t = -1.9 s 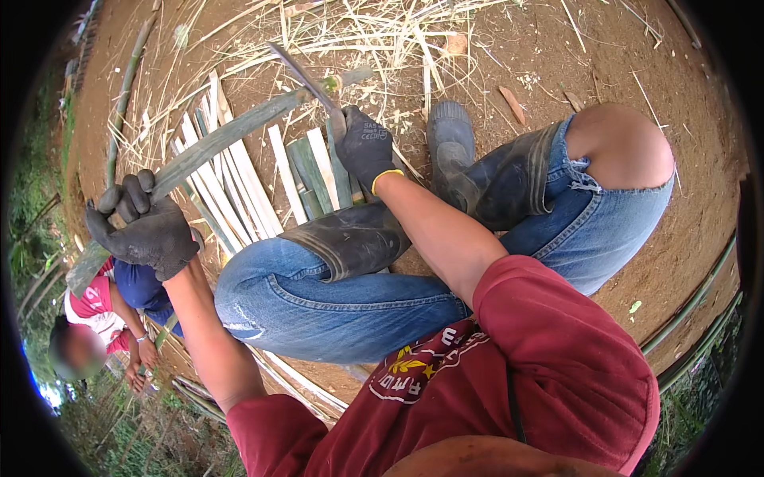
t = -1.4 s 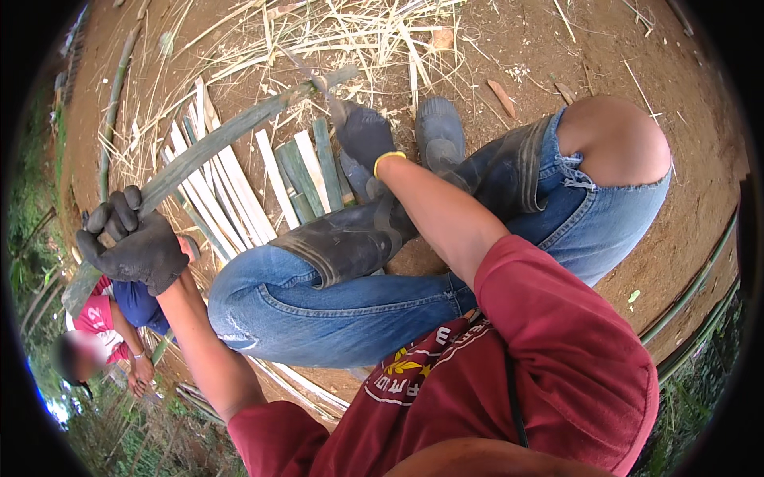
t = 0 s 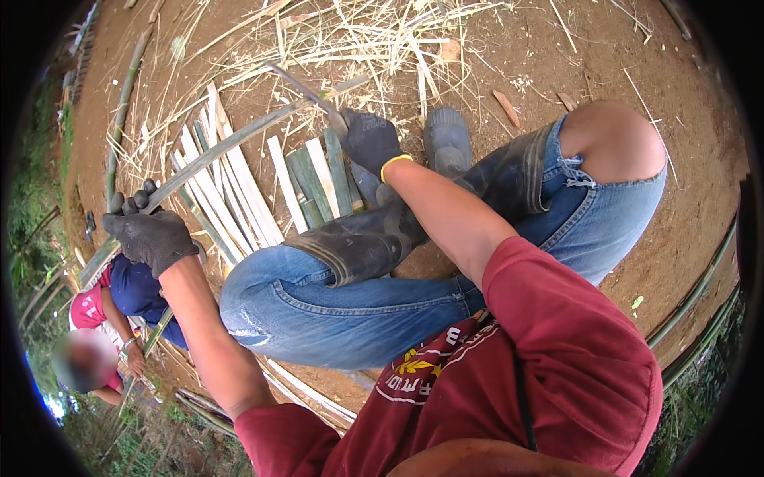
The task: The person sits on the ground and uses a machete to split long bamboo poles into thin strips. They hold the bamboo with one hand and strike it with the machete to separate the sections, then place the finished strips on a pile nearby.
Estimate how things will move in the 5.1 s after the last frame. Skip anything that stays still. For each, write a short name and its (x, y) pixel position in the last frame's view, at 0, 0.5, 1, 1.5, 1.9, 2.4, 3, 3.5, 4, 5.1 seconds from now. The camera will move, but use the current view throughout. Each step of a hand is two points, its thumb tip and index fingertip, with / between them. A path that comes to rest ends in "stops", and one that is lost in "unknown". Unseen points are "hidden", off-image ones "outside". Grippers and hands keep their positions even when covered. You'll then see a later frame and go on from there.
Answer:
machete with wooden handle: (319, 100) (354, 92) (356, 89) (345, 103) (335, 92) (347, 94) (378, 89) (294, 16) (223, 52) (152, 315)
bamboo strip with green skin: (221, 148) (221, 144) (220, 146) (227, 142) (225, 142) (220, 148) (205, 151) (136, 181) (156, 244) (227, 216)
left hand: (110, 208)/(124, 193) (110, 204)/(121, 190) (108, 202)/(120, 190) (107, 206)/(123, 189) (99, 201)/(117, 188) (107, 209)/(124, 185) (93, 203)/(113, 164) (49, 317)/(28, 209) (90, 323)/(87, 283) (161, 365)/(140, 334)
right hand: (337, 118)/(349, 122) (357, 111)/(369, 115) (361, 106)/(372, 111) (358, 115)/(366, 121) (349, 102)/(363, 111) (358, 116)/(367, 116) (375, 115)/(386, 114) (300, 57)/(299, 50) (224, 100)/(223, 93) (205, 292)/(202, 265)

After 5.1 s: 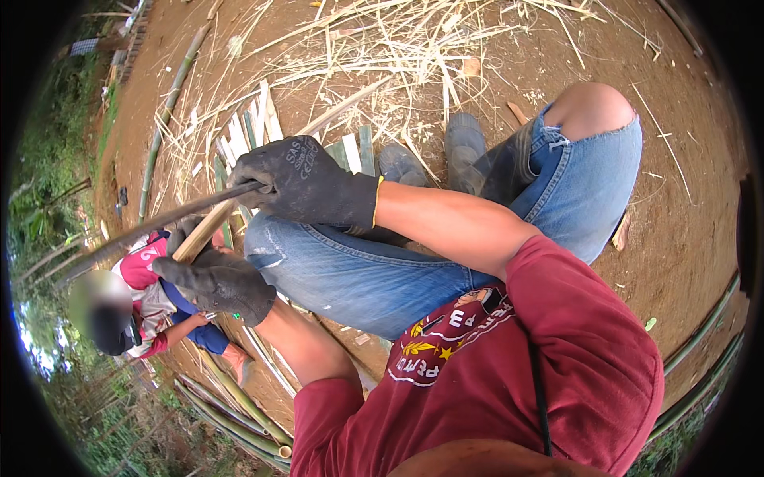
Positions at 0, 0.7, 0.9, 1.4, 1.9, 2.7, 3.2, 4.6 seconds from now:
machete with wooden handle: (191, 209) (275, 152) (312, 131) (319, 128) (370, 105) (394, 102) (375, 95) (339, 76)
bamboo strip with green skin: (272, 157) (264, 154) (271, 154) (275, 154) (278, 151) (278, 149) (274, 155) (251, 164)
left hand: (179, 261)/(168, 239) (144, 256)/(161, 230) (145, 247)/(167, 236) (152, 240)/(184, 254) (158, 238)/(189, 257) (155, 248)/(185, 259) (161, 251)/(191, 261) (160, 257)/(171, 231)
right hand: (241, 200)/(244, 182) (323, 174)/(318, 155) (356, 153)/(352, 135) (357, 152)/(354, 142) (393, 118)/(392, 112) (410, 114)/(408, 112) (404, 110)/(402, 106) (347, 92)/(349, 82)

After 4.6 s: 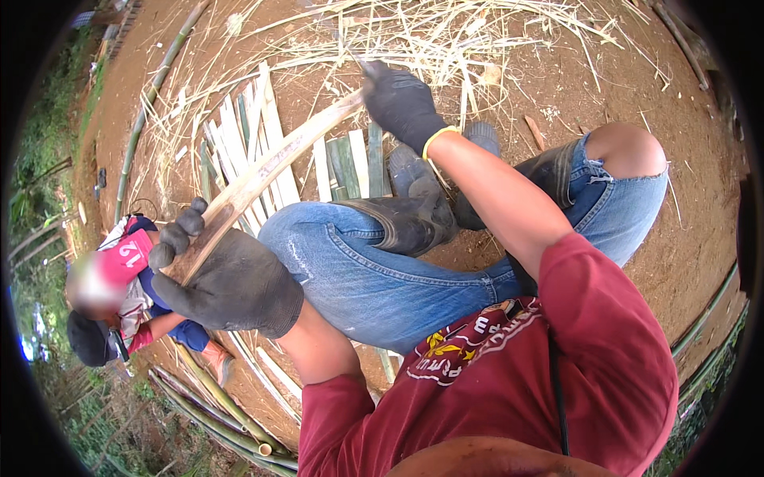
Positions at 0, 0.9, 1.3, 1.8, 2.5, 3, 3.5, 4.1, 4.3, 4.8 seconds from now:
machete with wooden handle: (363, 68) (307, 92) (325, 37) (302, 88) (303, 81) (284, 313) (366, 200) (329, 258) (313, 273) (362, 196)
bamboo strip with green skin: (272, 165) (261, 187) (264, 183) (252, 191) (247, 212) (361, 235) (381, 222) (368, 210) (360, 200) (364, 210)
left hand: (153, 283)/(167, 249) (164, 286)/(189, 271) (166, 287)/(179, 253) (166, 286)/(178, 229) (191, 276)/(183, 238) (345, 331)/(285, 264) (311, 335)/(308, 307) (279, 325)/(277, 292) (288, 301)/(267, 276) (273, 326)/(283, 299)
right hand: (370, 86)/(371, 76) (331, 125)/(337, 108) (331, 76)/(342, 72) (324, 125)/(336, 111) (327, 136)/(339, 147) (393, 325)/(383, 284) (432, 251)/(442, 233) (416, 283)/(419, 259) (407, 295)/(410, 268) (426, 244)/(428, 223)

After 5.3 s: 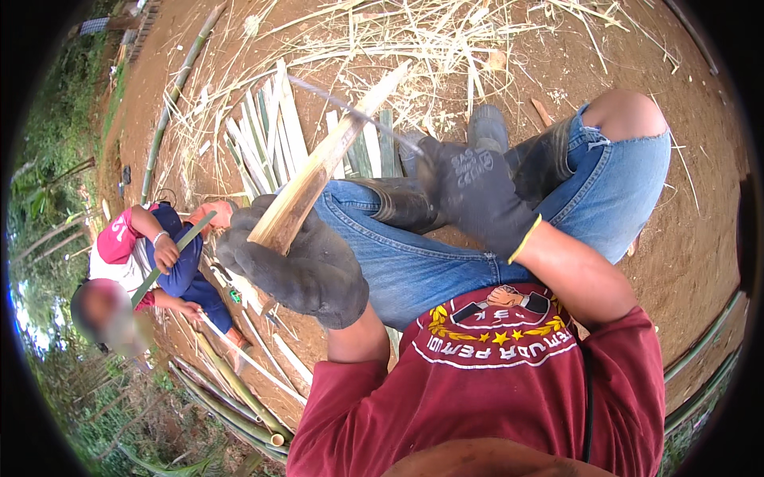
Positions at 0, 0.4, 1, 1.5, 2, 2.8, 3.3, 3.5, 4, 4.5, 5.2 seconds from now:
machete with wooden handle: (376, 124) (409, 107) (351, 110) (393, 89) (399, 79) (429, 74) (370, 35) (364, 24) (273, 81) stops
bamboo strip with green skin: (330, 153) (335, 152) (292, 129) (290, 127) (289, 131) (296, 120) (259, 145) (253, 144) (242, 153) (257, 144) (241, 166)
left hand: (235, 251)/(255, 238) (240, 245)/(253, 236) (183, 234)/(177, 197) (169, 233)/(177, 202) (167, 235)/(178, 200) (167, 241)/(170, 213) (173, 233)/(169, 200) (172, 231)/(181, 198) (205, 205)/(193, 186) (236, 172)/(209, 161) (219, 185)/(191, 185)
right hand: (412, 184)/(418, 170) (436, 155)/(438, 142) (403, 137)/(403, 130) (412, 109)/(415, 108) (419, 102)/(421, 102) (436, 104)/(437, 105) (363, 59)/(370, 69) (357, 47)/(368, 61) (290, 132)/(295, 107) (316, 116)/(319, 103) (311, 126)/(325, 111)

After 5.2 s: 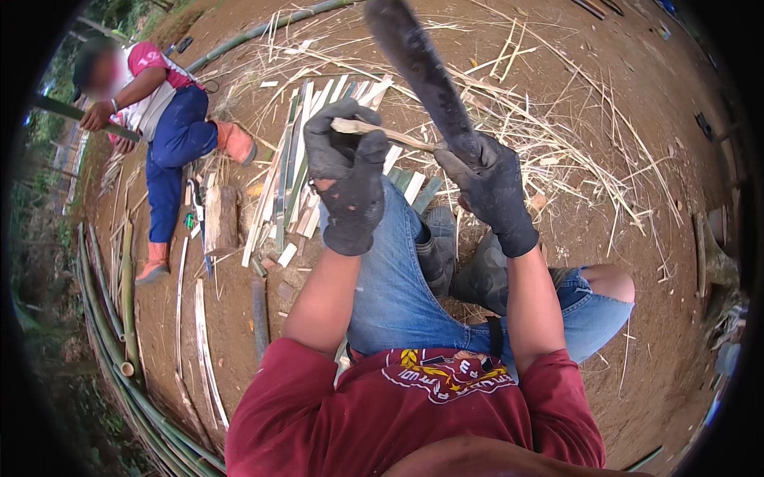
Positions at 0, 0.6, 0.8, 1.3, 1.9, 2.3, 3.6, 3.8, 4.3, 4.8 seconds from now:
machete with wooden handle: (444, 107) (396, 55) (394, 78) (512, 88) (408, 87) (552, 130) (529, 152) (476, 177) (446, 164) (443, 167)
bamboo strip with green skin: (384, 134) (389, 126) (372, 139) (411, 140) (389, 142) (416, 140) (419, 132) (411, 137) (417, 141) (407, 138)
left hand: (383, 132)/(347, 105) (408, 147)/(385, 102) (399, 148)/(373, 104) (400, 148)/(375, 100) (412, 151)/(385, 89) (368, 139)/(360, 100) (363, 118)/(361, 100) (360, 124)/(359, 107) (374, 139)/(369, 118) (380, 136)/(376, 118)
right hand: (442, 156)/(452, 153) (406, 128)/(408, 113) (396, 134)/(408, 122) (464, 118)/(470, 114) (412, 136)/(426, 127) (517, 130)/(524, 126) (537, 152)/(511, 166) (482, 172)/(466, 188) (448, 162)/(439, 197) (438, 162)/(422, 199)

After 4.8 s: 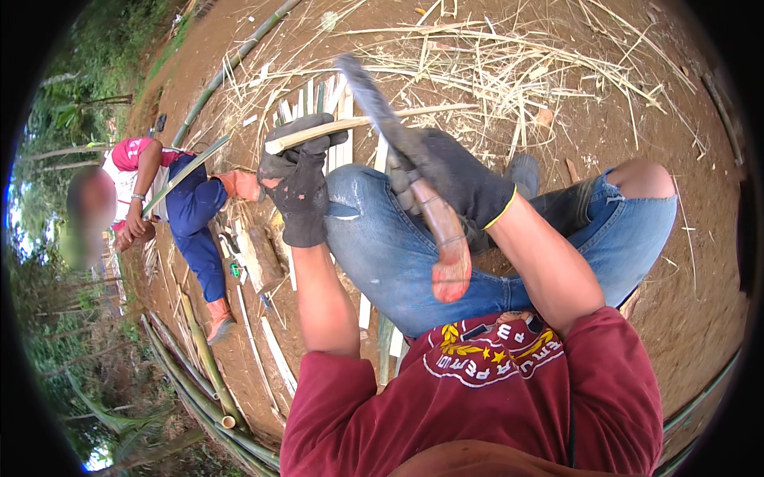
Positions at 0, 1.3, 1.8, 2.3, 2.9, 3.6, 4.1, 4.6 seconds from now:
machete with wooden handle: (394, 134) (377, 79) (356, 77) (473, 34) (443, 81) (494, 71) (525, 102) (470, 70)
bamboo strip with green skin: (352, 123) (339, 125) (336, 120) (351, 112) (347, 112) (366, 121) (364, 128) (358, 118)
left hand: (322, 136)/(316, 119) (330, 131)/(321, 117) (325, 129)/(321, 111) (315, 120)/(304, 109) (297, 124)/(296, 110) (323, 141)/(322, 119) (324, 131)/(306, 108) (318, 122)/(304, 116)
right hand: (381, 133)/(393, 173) (353, 111)/(360, 114) (359, 114)/(371, 109) (460, 4)/(454, 16) (425, 104)/(419, 100) (484, 56)/(473, 52) (514, 90)/(513, 86) (452, 89)/(447, 81)

